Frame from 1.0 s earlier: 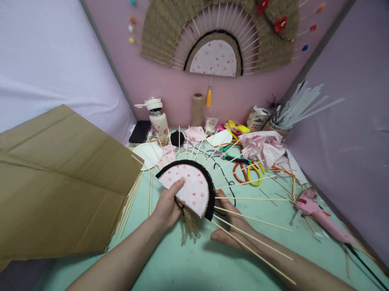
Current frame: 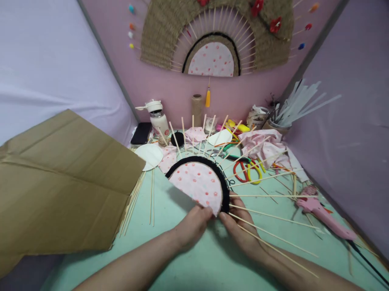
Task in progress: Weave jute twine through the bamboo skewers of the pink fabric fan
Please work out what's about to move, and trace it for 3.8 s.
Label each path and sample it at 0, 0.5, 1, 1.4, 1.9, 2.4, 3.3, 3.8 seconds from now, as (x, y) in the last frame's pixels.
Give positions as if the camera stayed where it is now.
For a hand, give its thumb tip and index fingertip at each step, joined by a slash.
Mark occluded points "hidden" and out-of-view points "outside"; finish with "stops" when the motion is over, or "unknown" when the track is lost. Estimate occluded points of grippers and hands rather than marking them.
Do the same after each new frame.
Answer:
pink fabric fan with bamboo skewers: (201, 181) (188, 162) (181, 166) stops
black yarn strand: (230, 186) (225, 181) (224, 187) (236, 186) (237, 186) (236, 191) (212, 222) (239, 206)
left hand: (212, 208)/(222, 194) (203, 174)/(212, 172) (196, 176)/(205, 175) (194, 175)/(201, 174) (193, 174)/(197, 171) (193, 174)/(199, 172) (190, 176)/(203, 180) (192, 174)/(197, 175)
right hand: (221, 211)/(220, 192) (228, 198)/(225, 189) (220, 199)/(213, 200) (251, 178)/(248, 179) (269, 199)/(270, 204) (267, 208)/(267, 215) (213, 255)/(219, 255) (270, 223)/(272, 233)

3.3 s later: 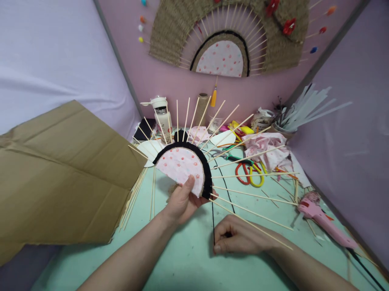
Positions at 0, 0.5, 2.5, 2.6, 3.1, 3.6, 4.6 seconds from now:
pink fabric fan with bamboo skewers: (185, 166) (183, 164) (198, 174) (197, 171) (190, 170) (183, 167) (196, 172)
black yarn strand: (213, 222) (242, 207) (234, 182) (233, 215) (228, 207) (222, 200) (234, 193)
left hand: (194, 175)/(207, 179) (196, 173)/(200, 174) (211, 196)/(220, 194) (209, 192)/(218, 191) (210, 186)/(214, 189) (202, 180)/(205, 179) (209, 186)/(213, 187)
right hand: (214, 255)/(219, 256) (274, 226)/(274, 236) (233, 190)/(230, 191) (230, 195)/(225, 187) (225, 208)/(218, 193) (233, 198)/(225, 191) (223, 203)/(217, 209)

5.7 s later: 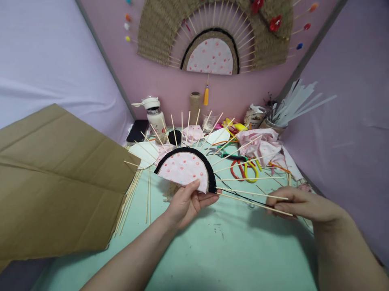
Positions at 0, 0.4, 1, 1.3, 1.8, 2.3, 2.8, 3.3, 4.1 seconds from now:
pink fabric fan with bamboo skewers: (187, 169) (190, 170) (200, 178) (206, 183) (195, 172) (191, 169) (199, 175) (210, 190) (201, 181)
black yarn strand: (243, 199) (243, 195) (242, 191) (242, 190) (242, 183) (258, 192) (243, 194) (243, 190) (243, 185)
left hand: (201, 181)/(211, 183) (202, 183)/(211, 184) (211, 194)/(220, 194) (216, 203)/(225, 199) (206, 187)/(215, 186) (202, 183)/(211, 180) (210, 195)/(217, 190) (220, 216)/(225, 202) (210, 205)/(220, 185)

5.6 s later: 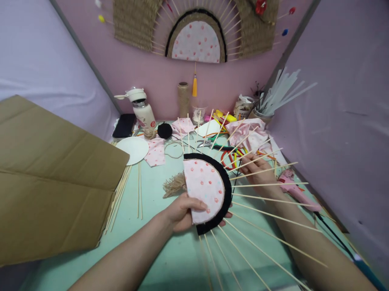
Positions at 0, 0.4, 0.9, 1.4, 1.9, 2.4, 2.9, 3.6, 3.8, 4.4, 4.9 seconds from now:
pink fabric fan with bamboo skewers: (205, 189) (202, 187) (197, 183) (197, 183) (192, 178) (186, 172) (189, 174) (197, 183) (203, 190) (206, 193) (199, 187)
black yarn strand: (236, 178) (233, 178) (232, 175) (232, 175) (232, 171) (241, 172) (237, 170) (234, 177) (234, 178) (232, 177) (235, 176)
left hand: (207, 209)/(223, 194) (199, 210)/(219, 189) (197, 206)/(212, 178) (197, 206)/(211, 177) (193, 197)/(207, 172) (189, 190)/(199, 164) (191, 194)/(203, 170) (194, 193)/(210, 181) (200, 204)/(214, 189) (197, 216)/(221, 192) (192, 208)/(214, 184)
right hand: (241, 157)/(243, 160) (241, 158)/(242, 161) (245, 156)/(246, 158) (246, 156)/(247, 159) (252, 154)/(254, 156) (284, 162)/(282, 167) (276, 155)/(274, 157) (250, 155)/(250, 159) (243, 157)/(243, 160) (235, 160)/(236, 164) (251, 155)/(251, 155)

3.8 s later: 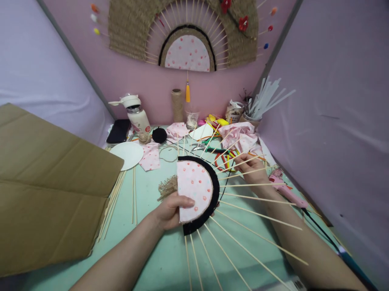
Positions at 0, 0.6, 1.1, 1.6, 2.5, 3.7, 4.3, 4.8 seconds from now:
pink fabric fan with bamboo skewers: (197, 192) (200, 195) (193, 189) (190, 186) (198, 195) (136, 238) (136, 233) (138, 241)
black yarn strand: (227, 179) (225, 178) (228, 177) (235, 171) (230, 179) (188, 184) (191, 189) (190, 193)
left hand: (194, 205)/(208, 190) (191, 218)/(215, 193) (186, 210)/(207, 186) (184, 202)/(204, 178) (187, 218)/(207, 190) (121, 274)/(153, 218) (125, 258)/(152, 222) (122, 275)/(155, 221)
right hand: (234, 159)/(235, 162) (227, 162)/(229, 166) (241, 157)/(242, 156) (266, 152)/(266, 147) (232, 158)/(235, 157) (205, 163)/(206, 158) (225, 166)/(226, 160) (218, 165)/(219, 158)

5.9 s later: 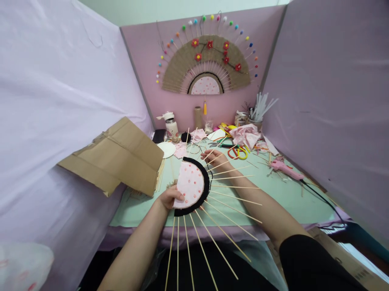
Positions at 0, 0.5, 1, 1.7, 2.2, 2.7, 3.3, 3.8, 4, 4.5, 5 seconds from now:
pink fabric fan with bamboo skewers: (192, 185) (188, 179) (188, 179) (190, 180) (194, 177) (193, 176) (197, 184) stops
black yarn strand: (210, 172) (204, 165) (204, 169) hidden hidden hidden (202, 153) (211, 159) (210, 160) (212, 156) (217, 156)
left hand: (182, 201)/(197, 186) (181, 191)/(195, 178) (181, 190)/(195, 177) (185, 190)/(196, 178) (190, 181)/(192, 182) (190, 158)/(190, 159) (190, 169)/(199, 161) (187, 170)/(198, 160) (186, 169)/(198, 160) (186, 169)/(200, 161) (187, 169)/(198, 164)
right hand: (206, 155)/(205, 152) (203, 166)/(196, 159) (201, 166)/(198, 163) (198, 171)/(196, 166) (199, 163)/(196, 163) unknown

